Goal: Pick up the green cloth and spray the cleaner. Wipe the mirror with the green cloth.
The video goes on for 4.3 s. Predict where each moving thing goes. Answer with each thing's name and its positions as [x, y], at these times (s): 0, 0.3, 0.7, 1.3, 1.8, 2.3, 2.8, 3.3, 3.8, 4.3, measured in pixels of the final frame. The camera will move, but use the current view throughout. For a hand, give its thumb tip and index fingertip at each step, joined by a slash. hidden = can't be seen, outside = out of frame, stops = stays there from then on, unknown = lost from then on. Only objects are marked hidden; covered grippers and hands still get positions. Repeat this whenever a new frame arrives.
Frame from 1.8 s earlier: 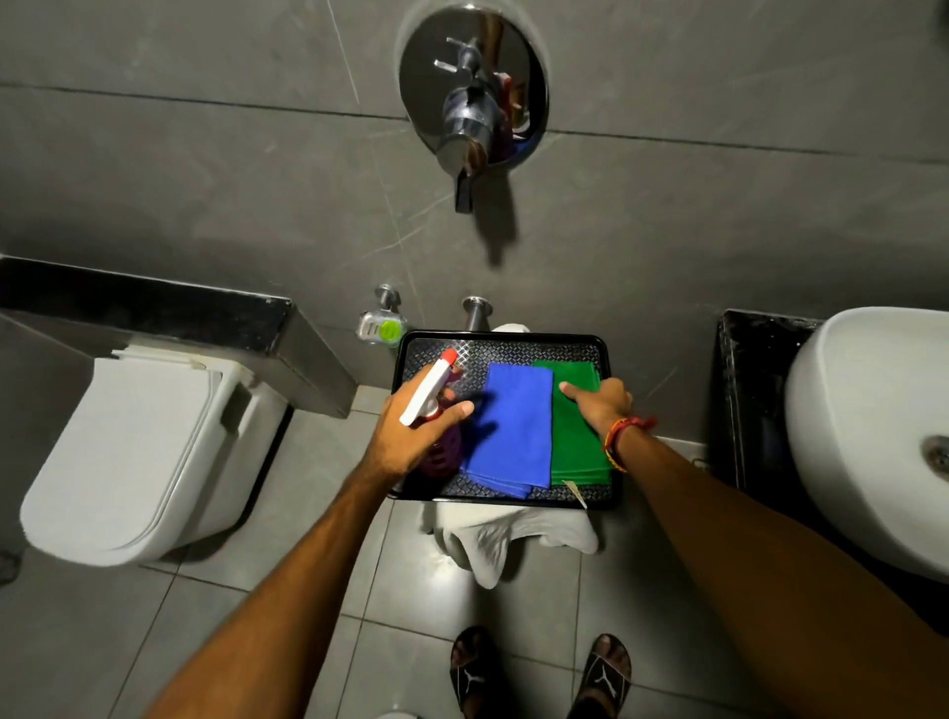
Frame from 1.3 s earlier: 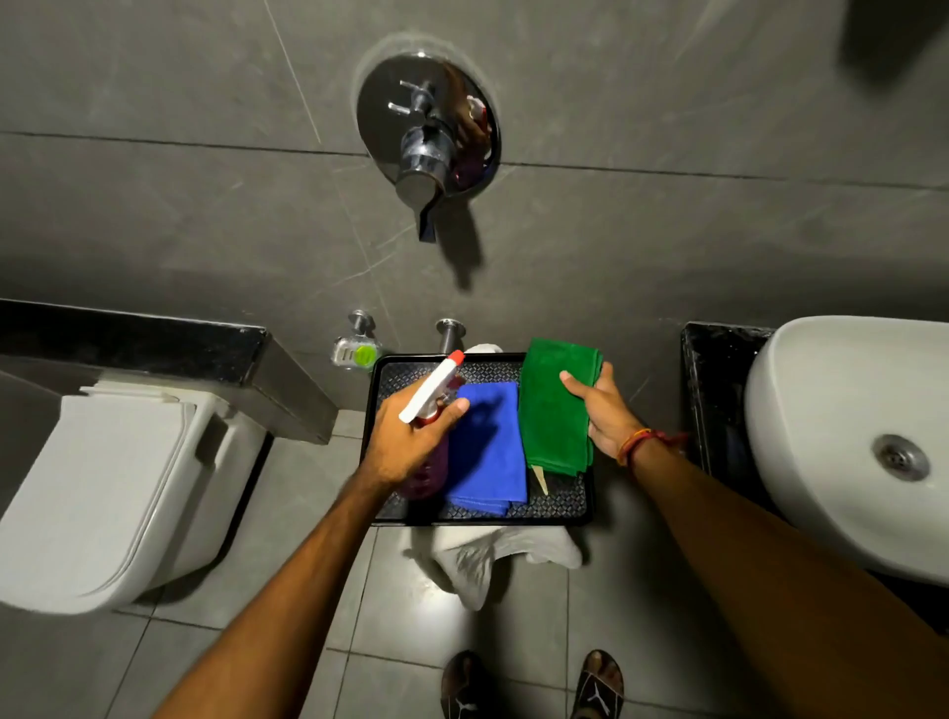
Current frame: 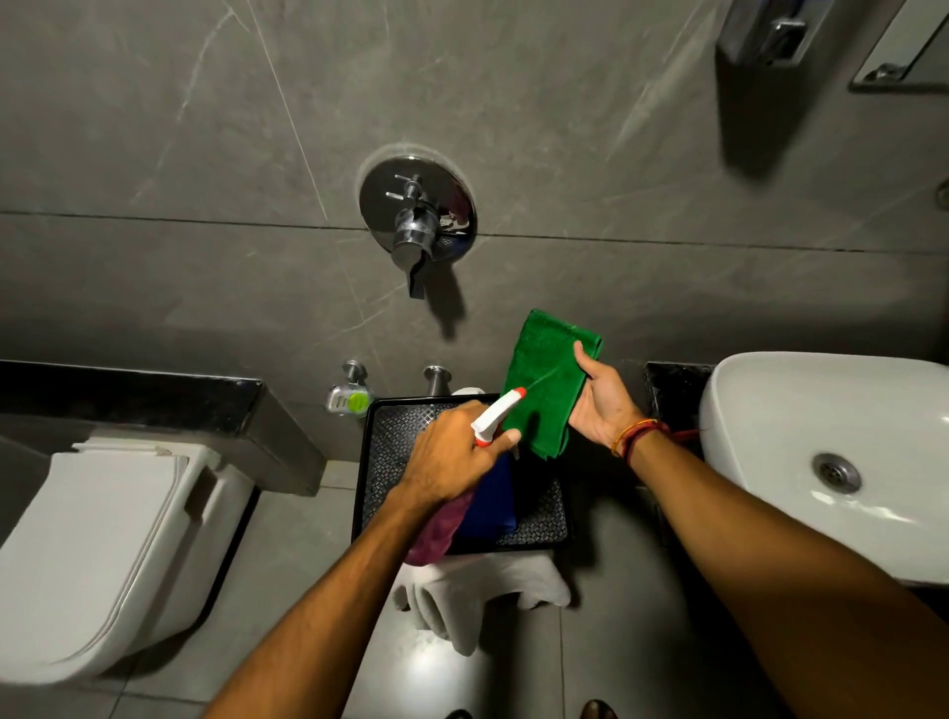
pink spray bottle with white trigger: [452, 501] [433, 512] [412, 498] [391, 494] [370, 469] hidden hidden hidden hidden hidden
green cloth: [549, 381] [544, 383] [536, 387] [530, 386] [707, 58] hidden hidden hidden hidden hidden
left hand: [517, 429]/[489, 435] [499, 440]/[467, 453] [455, 421]/[438, 426] [394, 522]/[391, 423] [669, 76]/outside unknown
right hand: [572, 344]/[535, 353] [568, 347]/[533, 353] [562, 349]/[527, 357] [555, 342]/[520, 352] outside unknown

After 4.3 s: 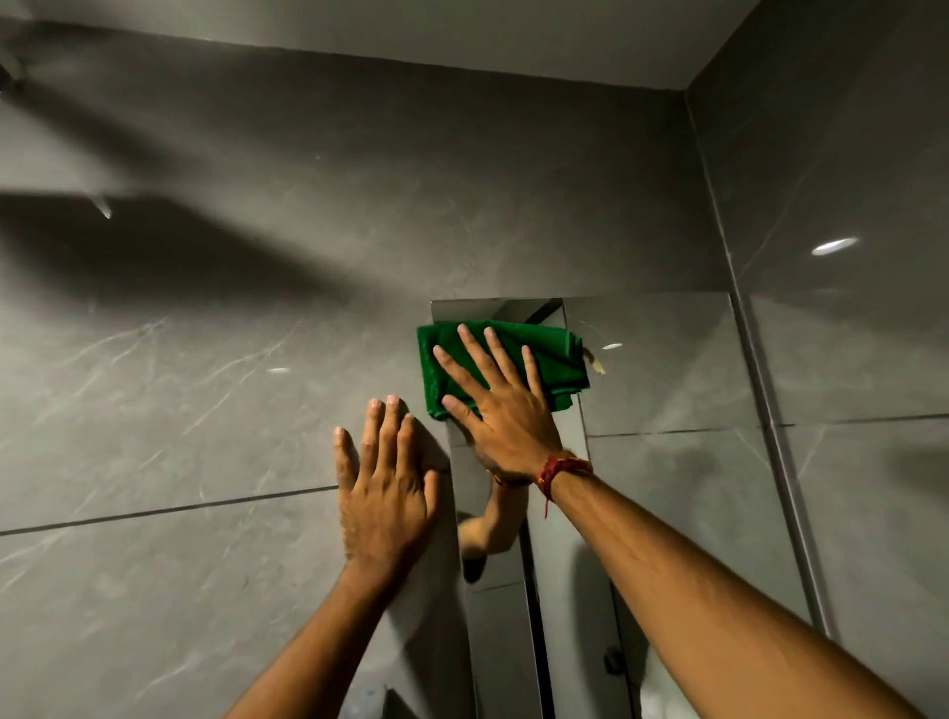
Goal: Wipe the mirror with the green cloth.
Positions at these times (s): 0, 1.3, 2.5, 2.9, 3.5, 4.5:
green cloth: [501, 368] [622, 469] [682, 595] [746, 642] outside [539, 487]
left hand: [432, 470]/[398, 419] [445, 487]/[411, 425] [448, 488]/[419, 428] [452, 488]/[421, 427] [449, 484]/[419, 430] [436, 489]/[419, 435]
right hand: [450, 399]/[448, 348] [571, 486]/[576, 436] [636, 580]/[663, 542] [706, 605]/[744, 585] outside/[624, 701] [487, 546]/[482, 484]

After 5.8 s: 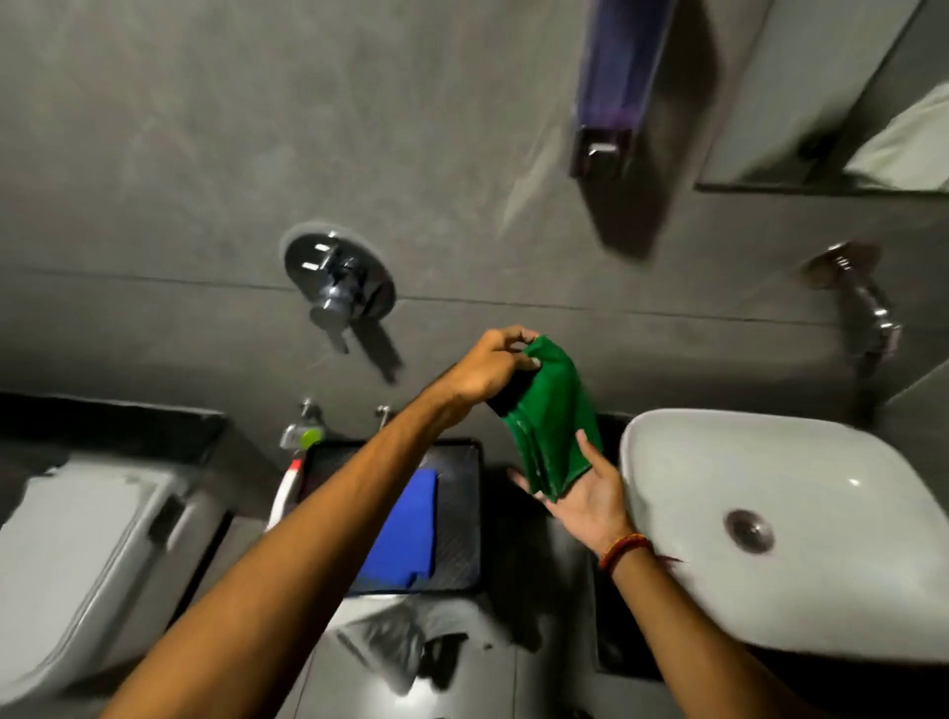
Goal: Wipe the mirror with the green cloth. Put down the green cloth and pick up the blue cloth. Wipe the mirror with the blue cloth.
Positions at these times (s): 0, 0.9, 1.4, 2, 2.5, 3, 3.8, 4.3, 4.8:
green cloth: [549, 415] [446, 538] [446, 538] hidden hidden hidden hidden hidden hidden
blue cloth: [403, 531] [397, 522] [403, 445] outside hidden hidden hidden hidden hidden
left hand: [521, 372]/[537, 363] [379, 500]/[370, 494] [399, 426]/[390, 419] [515, 5]/[499, 25] outside unknown
right hand: [563, 435]/[538, 425] [462, 571]/[448, 609] [451, 445]/[441, 446] [539, 26]/[528, 11] unknown

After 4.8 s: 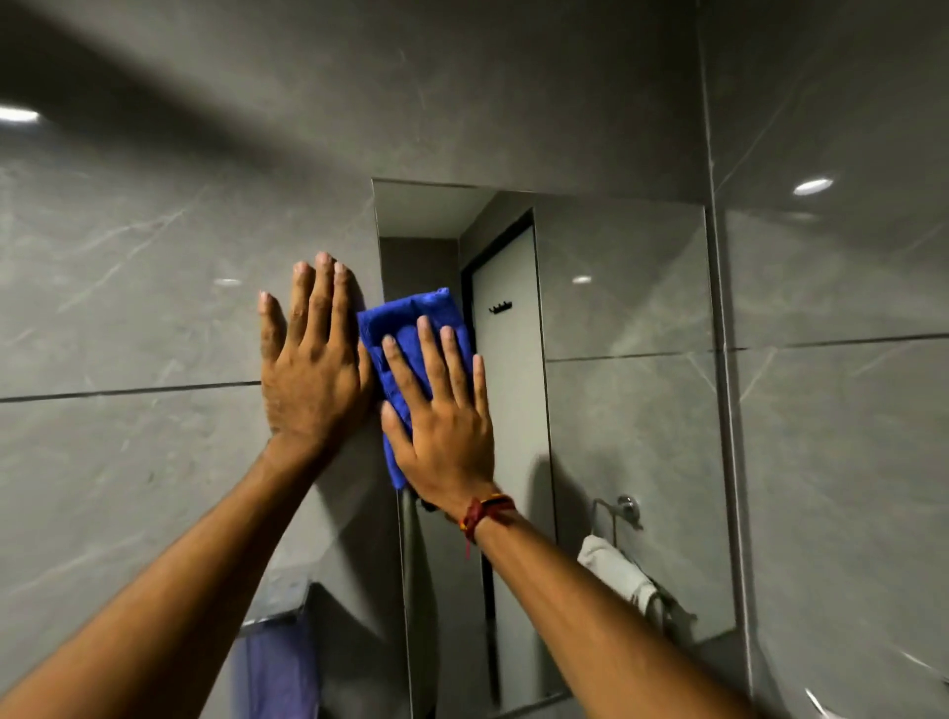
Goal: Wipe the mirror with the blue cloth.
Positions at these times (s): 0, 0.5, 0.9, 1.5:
blue cloth: [418, 379] [687, 385] [427, 464] [693, 531]
left hand: [368, 331]/[328, 269] [378, 365]/[340, 304] [376, 364]/[340, 306] [379, 391]/[342, 333]
right hand: [386, 403]/[398, 342] [672, 382]/[704, 356] [386, 515]/[400, 452] [675, 529]/[712, 510]

